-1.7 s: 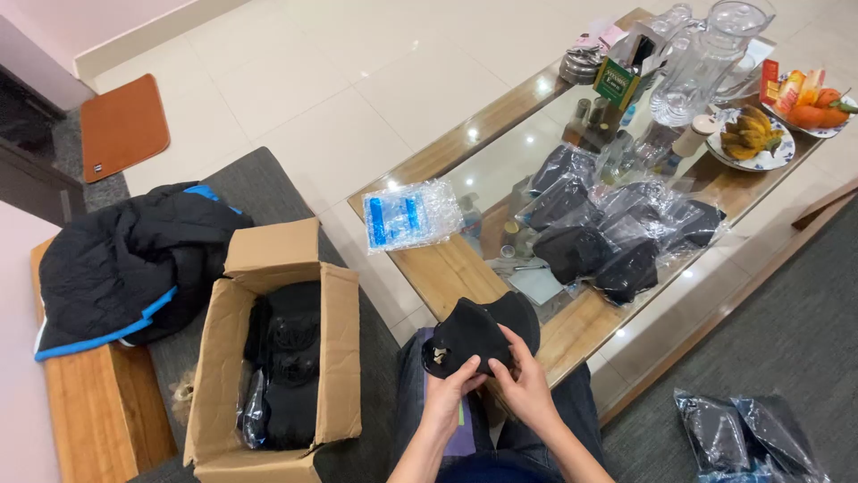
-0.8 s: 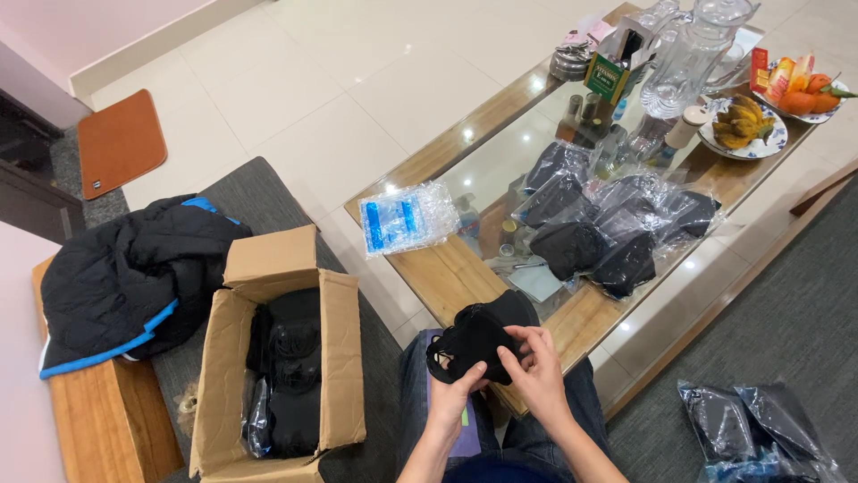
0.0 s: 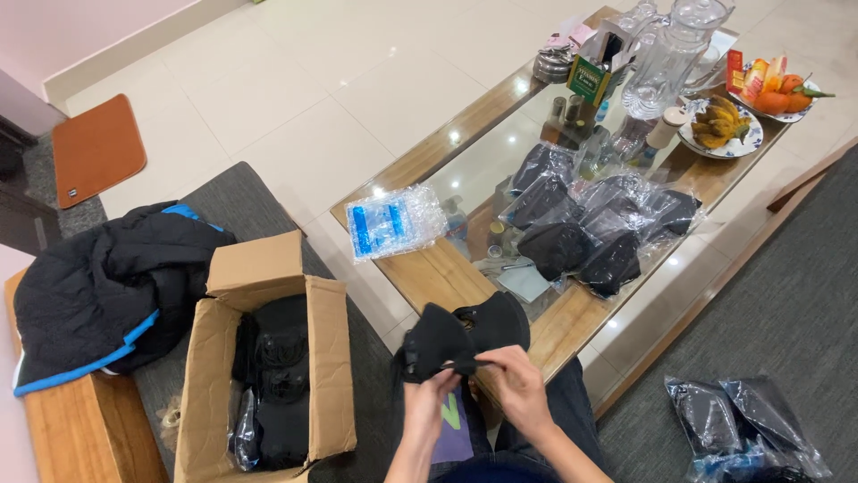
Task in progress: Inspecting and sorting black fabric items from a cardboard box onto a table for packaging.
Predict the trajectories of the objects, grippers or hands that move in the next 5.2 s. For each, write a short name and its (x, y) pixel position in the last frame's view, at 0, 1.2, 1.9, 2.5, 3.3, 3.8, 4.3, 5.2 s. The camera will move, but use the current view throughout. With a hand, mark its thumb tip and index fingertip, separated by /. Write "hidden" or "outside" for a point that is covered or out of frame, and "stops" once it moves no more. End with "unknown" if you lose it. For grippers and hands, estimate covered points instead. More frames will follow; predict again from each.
stack of black face masks: (430, 349) (430, 347) (447, 340) (451, 338) (440, 357) (403, 348) (415, 350) (437, 348)
black face mask: (448, 338) (492, 325) (502, 319) (502, 319) (502, 319) hidden hidden hidden
black face mask: hidden hidden hidden hidden (456, 335) (489, 325) (491, 327) (500, 322)
left hand: (447, 370)/(442, 356) (442, 369)/(436, 358) (456, 366)/(448, 351) (464, 361)/(449, 342) (463, 378)/(455, 363) (412, 367)/(411, 363) (427, 368)/(430, 370) (446, 367)/(438, 356)
right hand: (486, 366)/(479, 358) (510, 347)/(516, 331) (485, 352)/(491, 323) (483, 355)/(487, 321) (479, 367)/(476, 356) (513, 340)/(519, 332) (513, 345)/(526, 329) (501, 339)/(499, 329)

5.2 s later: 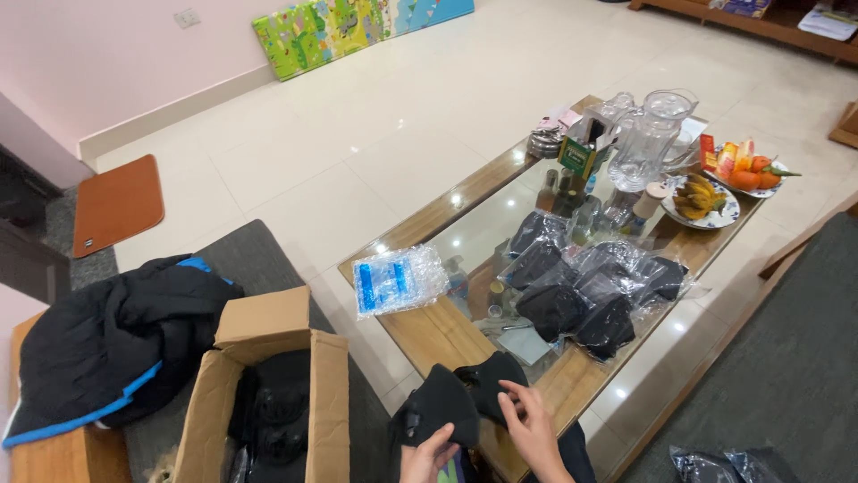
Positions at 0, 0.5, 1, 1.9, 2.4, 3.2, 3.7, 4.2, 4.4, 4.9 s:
stack of black face masks: (437, 408) (447, 400) (450, 395) (443, 413) (408, 403) (429, 409) (446, 407) (457, 409) (453, 407) (450, 408)
black face mask: hidden hidden hidden (461, 392) (491, 386) (494, 390) (506, 380) stops
left hand: (447, 429)/(439, 416) (456, 425)/(445, 409) (460, 419)/(448, 398) (465, 432)/(457, 414) (416, 424)/(419, 424) (438, 429)/(440, 427) (449, 431)/(449, 423) (461, 434)/(459, 426) (459, 427)/(454, 416) (455, 430)/(450, 415)
right hand: (503, 399)/(500, 388) (479, 418)/(486, 382) (480, 412)/(481, 376) (481, 427)/(479, 412) (506, 408)/(510, 401) (510, 411)/(518, 386) (505, 401)/(513, 385) (481, 426)/(487, 385) (480, 428)/(482, 389) (481, 428)/(481, 397)

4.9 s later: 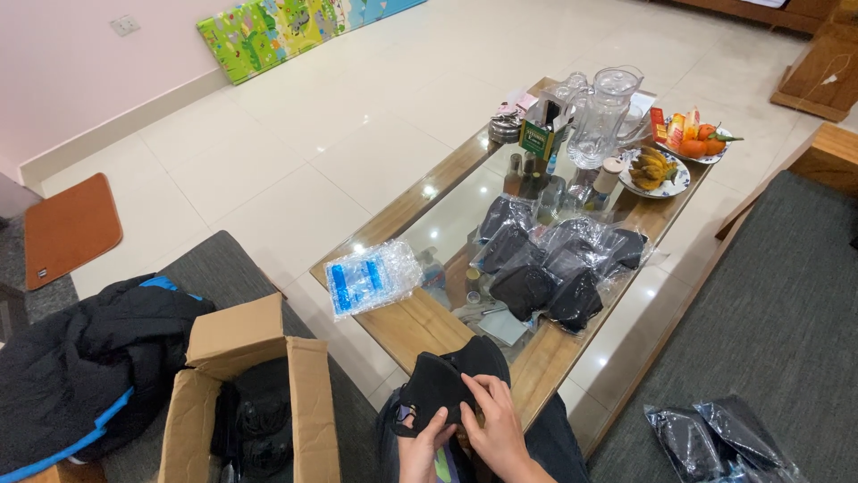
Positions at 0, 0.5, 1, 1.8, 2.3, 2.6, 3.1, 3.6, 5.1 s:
stack of black face masks: (434, 393) (434, 392) (441, 389) (443, 397) (427, 403) (415, 398) (414, 396) (427, 394) (436, 398)
black face mask: hidden hidden hidden hidden (443, 379) (463, 374) (476, 371) (477, 367) (488, 362)
left hand: (442, 413)/(436, 400) (442, 411)/(436, 402) (444, 408)/(444, 406) (447, 413)/(444, 408) (445, 415)/(444, 407) (432, 415)/(429, 409) (424, 414)/(417, 409) (435, 416)/(438, 414) (449, 415)/(449, 408)
right hand: (464, 408)/(463, 378) (467, 408)/(462, 378) (470, 403)/(463, 367) (471, 399)/(472, 387) (467, 407)/(462, 397) (489, 386)/(486, 378) (503, 381)/(505, 386) (499, 385)/(507, 371) (470, 413)/(466, 399)

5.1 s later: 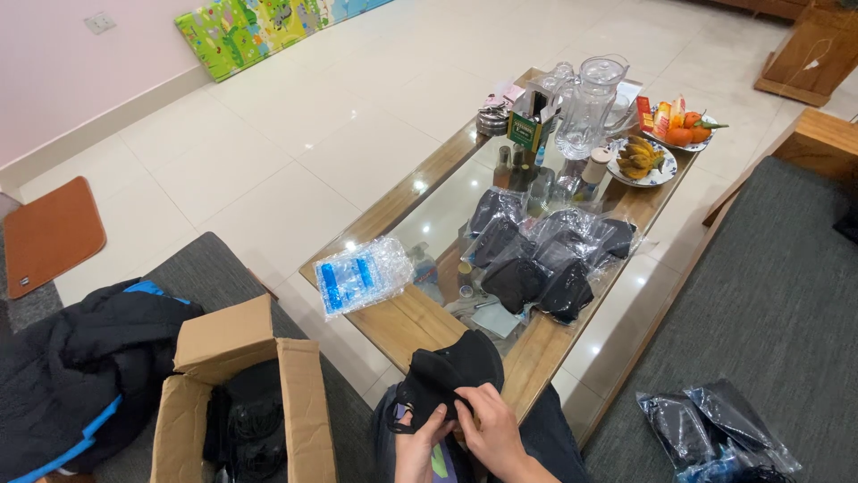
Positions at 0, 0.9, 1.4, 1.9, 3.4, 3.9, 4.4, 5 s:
stack of black face masks: (426, 394) (394, 394) (404, 394) (412, 393) (439, 393) stops
black face mask: (437, 373) (458, 362) (463, 362) (466, 360) (481, 350) stops
left hand: (441, 411)/(440, 403) (405, 411)/(382, 421) (415, 411)/(410, 416) (420, 412)/(415, 412) (444, 416)/(441, 407) stops
right hand: (460, 408)/(457, 394) (484, 373)/(484, 370) (488, 375)/(496, 359) (489, 375)/(494, 358) (460, 400)/(458, 374) (459, 401)/(458, 376) (461, 404)/(458, 375) (459, 408)/(457, 387)

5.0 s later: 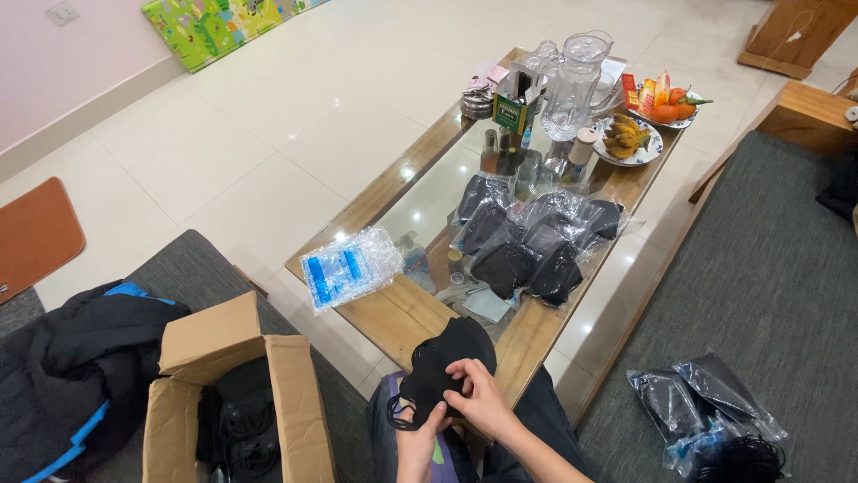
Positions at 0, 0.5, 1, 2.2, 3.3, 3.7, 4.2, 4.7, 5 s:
stack of black face masks: (429, 384) (430, 386) (430, 386) (416, 387) (406, 382) (426, 379) (433, 384) (428, 391) (413, 389)
black face mask: hidden hidden hidden (429, 365) (459, 349) (472, 338) stops
left hand: (440, 406)/(438, 400) (441, 408)/(440, 400) (443, 409)/(441, 400) (436, 400)/(430, 391) (417, 403)/(412, 400) (436, 404)/(430, 399) (444, 408)/(441, 396) (442, 408)/(439, 399) (426, 409)/(420, 402)
right hand: (451, 395)/(448, 374) (451, 397)/(451, 368) (449, 401)/(450, 381) (451, 392)/(447, 380) (481, 364)/(484, 343) (451, 379)/(450, 356) (457, 386)/(457, 372) (456, 388)/(453, 379) (464, 368)/(460, 365)

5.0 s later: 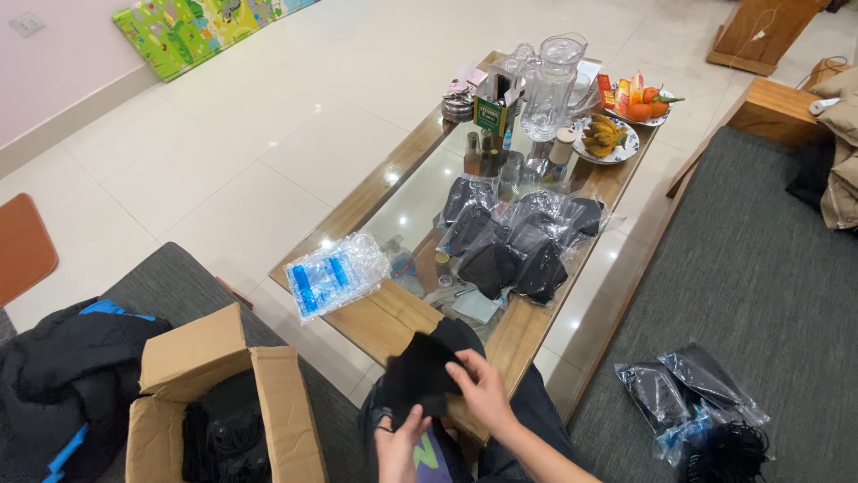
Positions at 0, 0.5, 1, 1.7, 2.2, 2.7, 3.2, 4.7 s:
stack of black face masks: (402, 392) (382, 395) (398, 390) (418, 385) (414, 386) (407, 389) (369, 397) (400, 391)
black face mask: (426, 368) (438, 351) (443, 347) (455, 339) (455, 339) (455, 339) hidden hidden
black face mask: hidden hidden hidden hidden hidden (417, 367) (429, 346) (445, 347)
left hand: (416, 411)/(409, 405) (392, 412)/(383, 416) (408, 408)/(398, 402) (425, 407)/(418, 396) (425, 405)/(422, 401) (427, 405)/(423, 397) (379, 411)/(359, 419) (413, 407)/(404, 402)
right hand: (451, 368)/(447, 366) (463, 354)/(463, 349) (463, 356)/(474, 339) (448, 371)/(442, 360) (441, 388)/(434, 371) (441, 393)/(436, 380) (453, 354)/(452, 351) (468, 360)/(471, 338)

